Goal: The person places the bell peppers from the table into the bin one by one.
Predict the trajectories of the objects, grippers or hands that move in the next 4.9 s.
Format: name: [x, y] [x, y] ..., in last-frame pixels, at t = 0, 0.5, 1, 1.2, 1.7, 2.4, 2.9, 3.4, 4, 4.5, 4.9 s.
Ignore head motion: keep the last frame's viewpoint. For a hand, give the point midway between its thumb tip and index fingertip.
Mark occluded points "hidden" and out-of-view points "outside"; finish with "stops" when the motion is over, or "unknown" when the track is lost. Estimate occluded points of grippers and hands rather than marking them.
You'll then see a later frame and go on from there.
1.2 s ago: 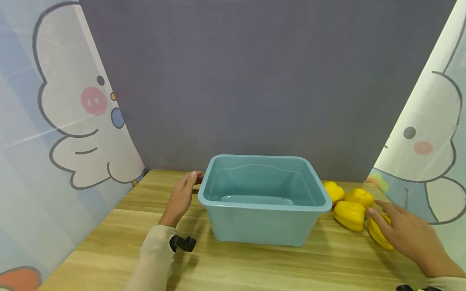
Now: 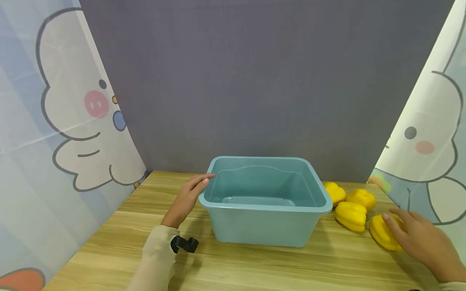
yellow bell pepper: [385, 233] [385, 233] [387, 232] [388, 232] [387, 232] [388, 231] [389, 230] [389, 227] [390, 223] [387, 219] [386, 215]

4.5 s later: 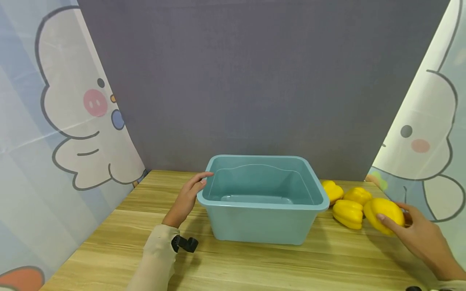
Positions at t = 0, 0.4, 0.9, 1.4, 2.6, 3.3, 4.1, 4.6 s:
yellow bell pepper: [384, 216] [383, 212] [378, 204] [371, 198] [356, 189] [355, 186] [354, 183] [351, 183]
right hand: [400, 214] [399, 209] [393, 201] [385, 196] [373, 187] [372, 185] [372, 185] [367, 182]

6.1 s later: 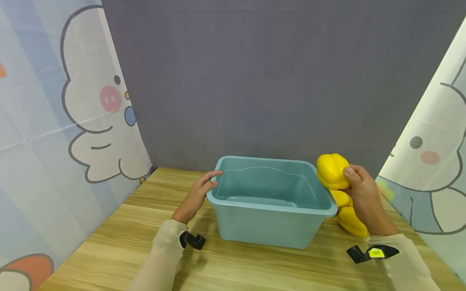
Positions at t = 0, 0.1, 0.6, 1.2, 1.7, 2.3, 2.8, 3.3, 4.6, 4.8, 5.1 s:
yellow bell pepper: [333, 171] [332, 170] [327, 168] [317, 161] [308, 156] [300, 153] [295, 147] [283, 147] [263, 159] [263, 163] [261, 165]
right hand: [349, 170] [348, 169] [342, 165] [331, 157] [319, 151] [309, 147] [304, 142] [289, 141] [265, 154] [263, 157] [262, 161]

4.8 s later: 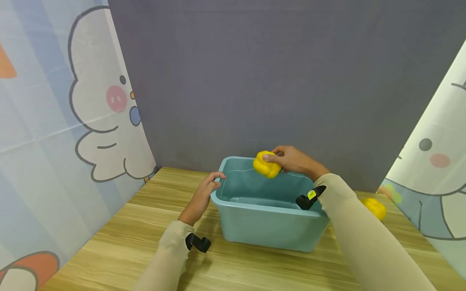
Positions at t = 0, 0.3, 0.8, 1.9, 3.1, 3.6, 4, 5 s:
yellow bell pepper: [268, 164] [266, 167] [265, 172] [259, 203] stops
right hand: [268, 158] [267, 162] [265, 167] [266, 163] [292, 155] [308, 158] [317, 161] [344, 173]

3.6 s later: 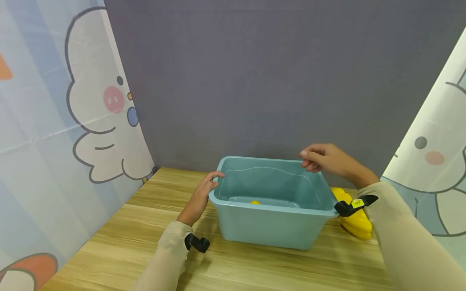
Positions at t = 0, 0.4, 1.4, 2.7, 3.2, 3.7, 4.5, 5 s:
right hand: [304, 157] [313, 160] [340, 172] [362, 197] [368, 202] [377, 205] [384, 210] [383, 214]

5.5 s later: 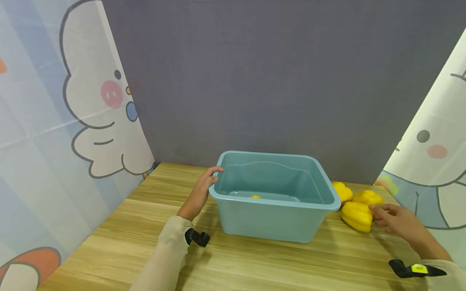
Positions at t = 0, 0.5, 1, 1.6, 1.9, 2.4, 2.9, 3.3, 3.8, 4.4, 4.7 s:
right hand: [380, 212] [377, 213] [377, 213] [373, 213] [373, 213] [370, 212] [367, 213] stops

